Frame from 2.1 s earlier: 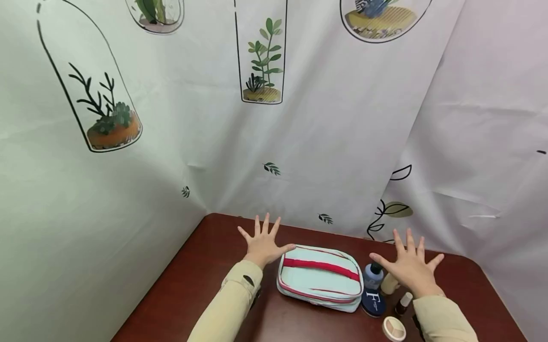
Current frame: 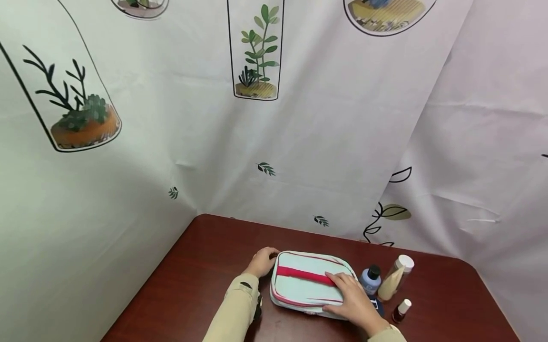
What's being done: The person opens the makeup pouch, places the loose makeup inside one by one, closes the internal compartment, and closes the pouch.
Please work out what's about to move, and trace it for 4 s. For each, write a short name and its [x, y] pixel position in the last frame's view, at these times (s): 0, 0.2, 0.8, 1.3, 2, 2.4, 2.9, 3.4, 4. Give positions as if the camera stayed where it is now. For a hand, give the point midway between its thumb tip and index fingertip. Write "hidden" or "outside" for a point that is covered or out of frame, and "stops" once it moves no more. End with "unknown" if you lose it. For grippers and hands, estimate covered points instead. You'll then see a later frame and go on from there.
left hand: [275, 260] [273, 260] [268, 265] [266, 269] [266, 273] [267, 275] [267, 276] [266, 281] [266, 287]

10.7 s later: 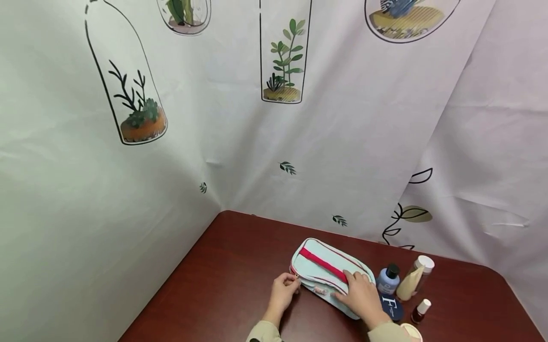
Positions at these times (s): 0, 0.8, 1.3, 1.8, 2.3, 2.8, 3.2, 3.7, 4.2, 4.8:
left hand: [295, 285] [299, 267] [302, 269] [302, 273] [302, 274] [303, 274] [304, 277] [304, 280] [307, 285] [308, 284]
right hand: [336, 289] [338, 309] [336, 308] [336, 308] [336, 306] [336, 305] [336, 304] [337, 304] [336, 303] [333, 299]

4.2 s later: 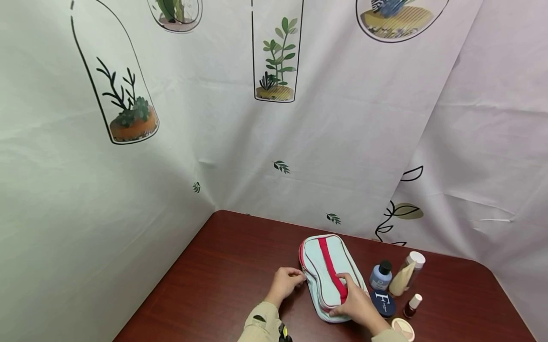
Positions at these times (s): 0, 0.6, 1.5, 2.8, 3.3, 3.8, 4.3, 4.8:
left hand: [302, 283] [303, 282] [304, 286] [303, 292] [300, 296] stops
right hand: [330, 300] [327, 297] [326, 295] [322, 289] [321, 289] [320, 287] [335, 292] [330, 297]

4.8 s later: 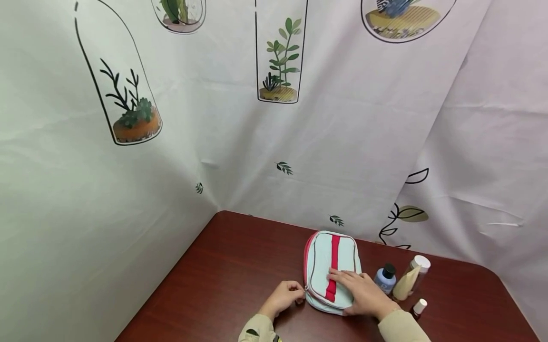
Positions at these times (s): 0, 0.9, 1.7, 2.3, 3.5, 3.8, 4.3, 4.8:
left hand: [301, 302] [298, 299] [303, 306] [301, 299] [312, 301] [313, 300] [318, 301] [324, 304]
right hand: [332, 300] [325, 293] [328, 291] [337, 292] [335, 287] stops

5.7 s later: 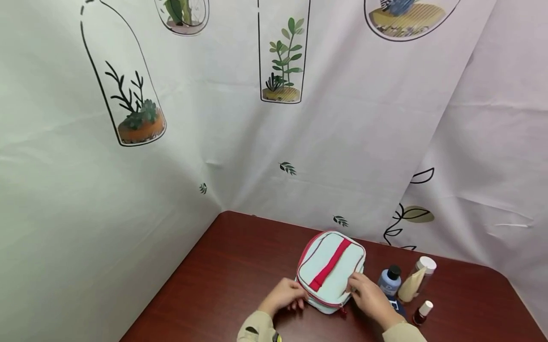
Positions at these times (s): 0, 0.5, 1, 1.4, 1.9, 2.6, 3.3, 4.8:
light blue makeup pouch with red handle: [330, 271] [332, 273] [326, 273] [327, 272] [331, 280] [334, 286] [337, 292] [338, 291]
left hand: [305, 300] [302, 280] unknown
right hand: [347, 296] [350, 285] [363, 288] [351, 293] [371, 285] [374, 284] [384, 260] [376, 252]

